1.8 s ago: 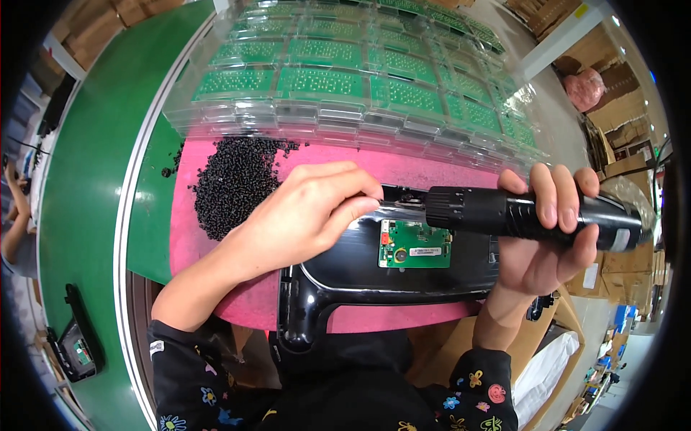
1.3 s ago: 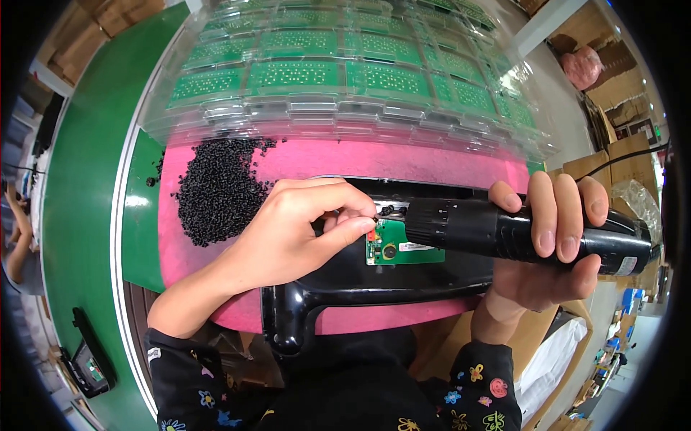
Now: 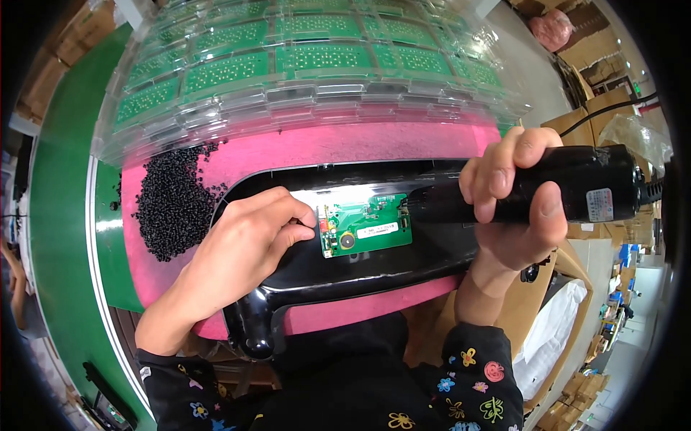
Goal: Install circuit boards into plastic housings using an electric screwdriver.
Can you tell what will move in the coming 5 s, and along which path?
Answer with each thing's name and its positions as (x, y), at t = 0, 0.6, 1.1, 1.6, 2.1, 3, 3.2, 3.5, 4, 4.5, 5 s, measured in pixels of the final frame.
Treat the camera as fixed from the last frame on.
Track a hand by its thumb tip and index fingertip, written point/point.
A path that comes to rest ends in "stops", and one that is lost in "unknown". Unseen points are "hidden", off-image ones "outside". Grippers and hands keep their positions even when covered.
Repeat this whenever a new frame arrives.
black electric screwdriver: (529, 192) (521, 196) (520, 188) (503, 278) (476, 276) (465, 230) (452, 226) (450, 233) (434, 196) (465, 257) (474, 270)
left hand: (307, 233)/(305, 220) (324, 267)/(316, 248) (318, 258)/(305, 249) (332, 250)/(328, 237) (323, 250)/(322, 235) (314, 233)/(307, 227) (312, 229)/(305, 223) (315, 232)/(307, 223) (314, 234)/(307, 223) (329, 253)/(317, 234) (331, 279)/(325, 258)
right hand: (553, 193)/(519, 145) (513, 208)/(496, 153) (452, 198)/(459, 152) (612, 347)/(608, 263) (585, 358)/(586, 273) (490, 262)/(461, 169) (451, 246)/(431, 162) (441, 251)/(423, 168) (348, 237)/(366, 158) (556, 294)/(517, 227) (569, 322)/(547, 260)

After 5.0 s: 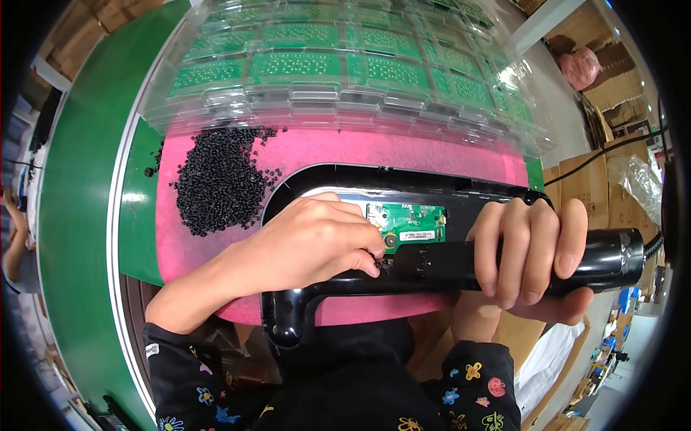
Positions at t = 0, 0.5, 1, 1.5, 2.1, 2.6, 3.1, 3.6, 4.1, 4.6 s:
black electric screwdriver: (516, 265) (516, 251) (498, 261) (490, 273) (534, 293) (550, 252) (551, 242) (542, 211) (483, 151) (483, 151)
black plastic housing: (405, 237) (405, 237) (405, 237) (405, 237) (405, 237) (405, 237) (412, 241) (408, 272) (435, 259) (78, 251)
green circuit board: (406, 226) (406, 226) (406, 226) (406, 226) (406, 226) (406, 226) (406, 226) (401, 263) (386, 276) (31, 236)
left hand: (370, 275)/(368, 254) (376, 237)/(358, 228) (369, 214)/(347, 214) (366, 235)/(361, 220) (379, 274)/(381, 251) (364, 251)/(374, 232) (338, 193)/(351, 161) (344, 219)/(339, 206) (271, 258)/(286, 238) (67, 265)/(65, 247)
right hand: (586, 308)/(570, 259) (550, 291)/(531, 232) (468, 335)/(466, 260) (453, 343)/(455, 263) (595, 340)/(590, 290) (569, 262)/(549, 222) (553, 263)/(529, 219) (573, 179)/(545, 169) (640, 227)/(603, 274) (582, 294)/(571, 291)

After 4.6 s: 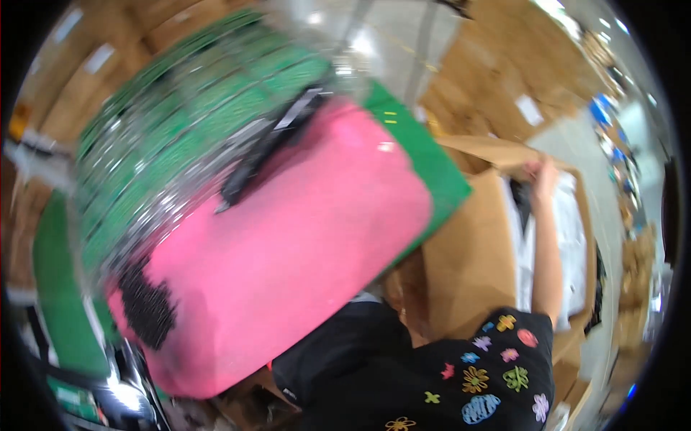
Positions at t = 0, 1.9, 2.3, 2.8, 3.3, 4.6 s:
black plastic housing: (108, 397) outside stops
green circuit board: (73, 401) outside stops
black plastic housing: hidden (326, 253) (322, 258) (308, 260) stops
green circuit board: hidden hidden (198, 50) (152, 169) (194, 257) (271, 296)
left hand: (107, 410)/(100, 400) (242, 261)/(234, 248) (237, 260)/(226, 253) (179, 256)/(144, 230) (186, 271)/(165, 256) (259, 329)/(239, 278)
right hand: (544, 160)/(531, 166) (200, 77)/(196, 65) (198, 70)/(191, 54) (186, 134)/(164, 134) (240, 226)/(208, 224) (335, 300)/(305, 245)

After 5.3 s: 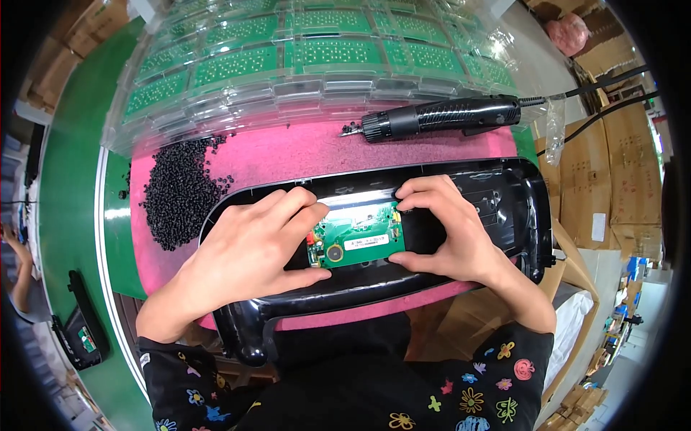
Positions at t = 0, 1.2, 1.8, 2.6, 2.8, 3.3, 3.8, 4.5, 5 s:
black electric screwdriver: (441, 116) (441, 116) (439, 116) (444, 120) (436, 178) (423, 206) (425, 217) (423, 222) (417, 217)
green circuit board: (356, 234) (343, 235) (328, 235) stops
left hand: (316, 273)/(323, 212) (311, 268)/(314, 210) (223, 181)/(219, 168) (238, 160)/(236, 151) (278, 194)/(281, 185) (290, 201)/(297, 195) (294, 200)/(301, 195) (302, 227)/(295, 206) (301, 236)/(295, 214)
right hand: (399, 254)/(402, 207) (396, 255)/(396, 207) (496, 117)/(503, 89) (548, 102)/(486, 50) (575, 199)/(527, 99) (551, 255)/(523, 138) (558, 286)/(544, 157) (541, 291)/(534, 158) (514, 255)/(483, 123)

